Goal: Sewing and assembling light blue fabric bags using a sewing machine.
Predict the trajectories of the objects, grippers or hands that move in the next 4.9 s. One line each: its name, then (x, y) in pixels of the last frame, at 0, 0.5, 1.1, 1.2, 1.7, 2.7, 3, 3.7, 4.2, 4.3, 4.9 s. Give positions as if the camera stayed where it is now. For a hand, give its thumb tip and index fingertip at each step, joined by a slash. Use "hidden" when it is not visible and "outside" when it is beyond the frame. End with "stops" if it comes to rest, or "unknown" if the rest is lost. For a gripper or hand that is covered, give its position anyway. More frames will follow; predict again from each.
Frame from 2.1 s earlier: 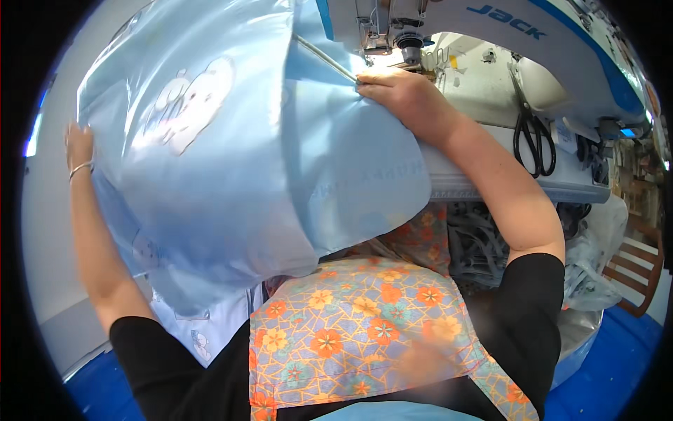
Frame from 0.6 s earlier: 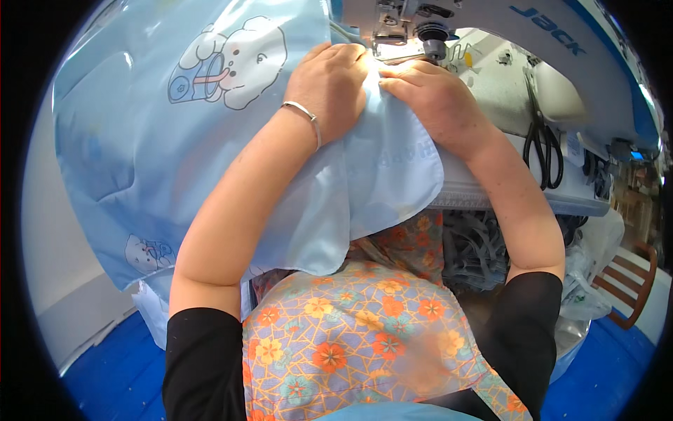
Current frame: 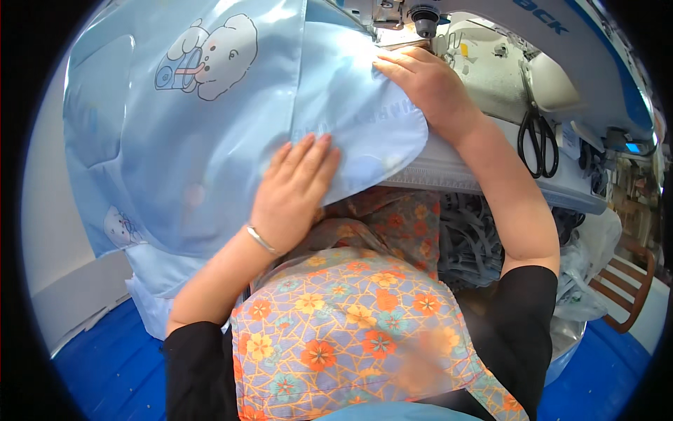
large light blue printed fabric bag: (221, 126) (192, 90) (181, 98) (186, 102) (204, 117) (216, 155) (182, 147) (228, 128) (225, 163) (184, 143) (200, 154)
left hand: (313, 181)/(330, 150) (254, 114)/(279, 99) (263, 93)/(284, 73) (270, 110)/(286, 84) (345, 130)/(346, 126) (321, 35)/(330, 20) (351, 84)/(363, 60) outside (324, 46)/(333, 22) (353, 104)/(365, 73) (326, 79)/(333, 55)
right hand: (398, 81)/(379, 64) (395, 96)/(377, 81) (377, 89)/(362, 73) (376, 89)/(361, 68) (389, 91)/(373, 69) (328, 232)/(309, 220) (349, 217)/(331, 206) (337, 199)/(320, 184) (342, 235)/(326, 225) (344, 242)/(324, 233) (415, 237)/(416, 228)

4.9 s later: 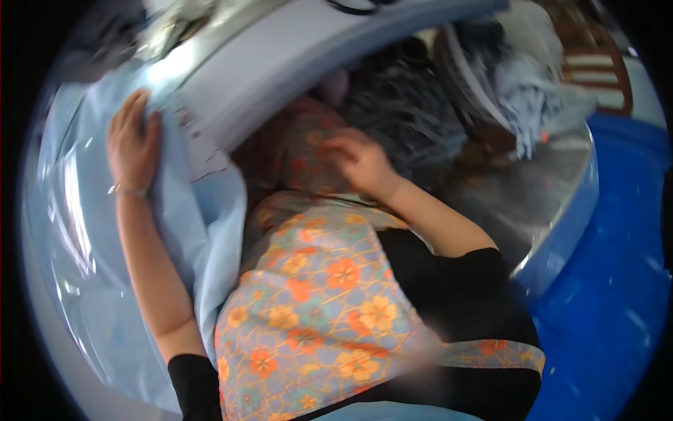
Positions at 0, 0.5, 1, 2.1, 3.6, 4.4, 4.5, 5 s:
large light blue printed fabric bag: (116, 242) (132, 225) (126, 237) (81, 312) (80, 312) (81, 320) (79, 317) (74, 309)
light blue panel with gray trim: hidden (444, 164) (407, 126) (141, 220) stops
left hand: (152, 112)/(145, 92) (125, 137)/(126, 138) (163, 180)/(151, 143) (184, 84)/(174, 59) (185, 91)/(177, 73) stops
right hand: (336, 163)/(331, 155) (418, 166)/(417, 167) (373, 130)/(357, 118) (225, 132)/(200, 135) (196, 65)/(182, 68) (196, 64)/(180, 65) (196, 64)/(180, 65) (189, 65)/(175, 65)

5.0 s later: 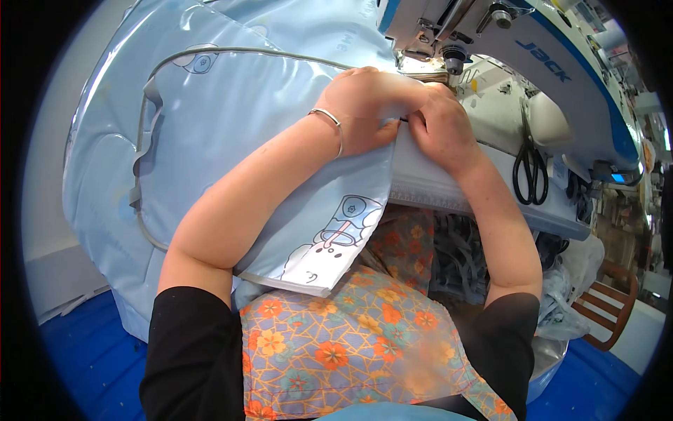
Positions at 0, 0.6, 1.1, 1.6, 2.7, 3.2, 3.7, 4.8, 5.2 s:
large light blue printed fabric bag: (114, 147) (117, 131) (148, 92) (198, 45) (115, 152) (115, 151) (110, 169) (114, 180) (115, 206)
light blue panel with gray trim: (252, 153) (256, 151) (262, 143) (266, 127) (275, 156) (267, 153) (262, 142) (261, 136) (266, 138)
gray fabric strap: hidden hidden hidden (561, 243) (276, 61) (277, 71) (267, 68) (293, 53) (293, 53)
left hand: (393, 121)/(396, 92) (392, 116)/(395, 88) (381, 99)/(383, 81) (362, 80)/(380, 60) (363, 60)/(376, 50) (383, 92)/(393, 84) (381, 87)/(389, 76) (349, 118)/(383, 110) (371, 129)/(383, 102)
right hand: (410, 105)/(403, 92) (409, 103)/(402, 87) (432, 140)/(428, 122) (546, 236)/(547, 238) (405, 78)/(405, 79) (408, 87)/(403, 78) (410, 115)/(408, 106) (338, 243)/(321, 223) (374, 209)/(367, 195)

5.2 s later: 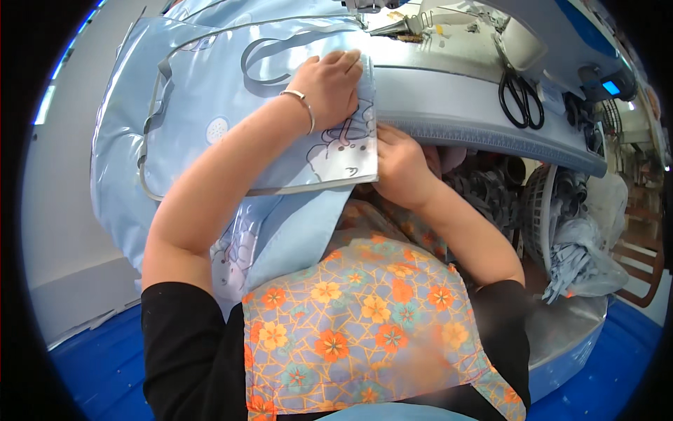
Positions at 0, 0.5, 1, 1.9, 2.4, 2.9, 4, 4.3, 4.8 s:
large light blue printed fabric bag: (126, 184) (132, 192) (212, 197) (202, 204) (198, 178) (174, 150) (182, 126) (174, 138) (200, 123)
light blue panel with gray trim: (252, 111) (248, 97) (243, 78) (244, 85) (229, 68) (239, 63) (235, 42) (240, 54) (247, 44)
left hand: (349, 89)/(357, 65) (347, 75)/(363, 53) (331, 59)/(339, 49) (100, 167)/(96, 158) (83, 158)/(74, 153) (351, 70)/(360, 53) (316, 30)/(325, 20) (315, 39)/(327, 29) (355, 55)/(358, 53)
right hand: (363, 159)/(351, 144) (370, 135)/(359, 124) (370, 94)/(361, 84) (374, 130)/(362, 111) (348, 154)/(329, 141) (363, 159)/(345, 145) (376, 111)/(356, 101) (384, 109)/(362, 102) (378, 113)/(357, 103)

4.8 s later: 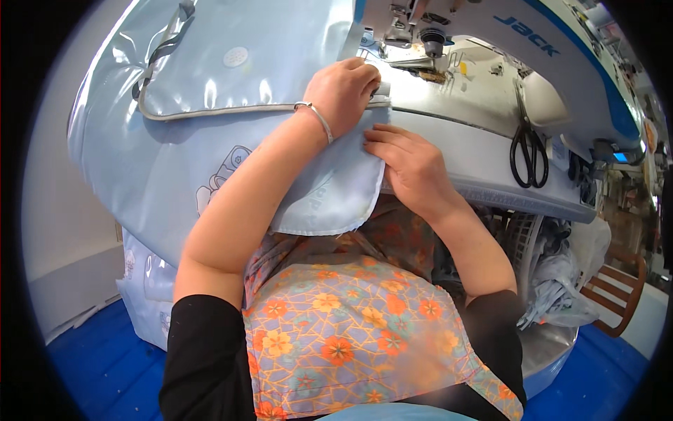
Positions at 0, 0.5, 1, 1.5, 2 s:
left hand: (371, 84)/(375, 82) (370, 89)/(375, 82) (369, 85)/(377, 78) (361, 92)/(378, 86) (362, 96)/(375, 87)
right hand: (389, 157)/(369, 145) (390, 153)/(370, 138) (386, 101)/(385, 94) (394, 110)/(385, 98) (396, 103)/(383, 85)

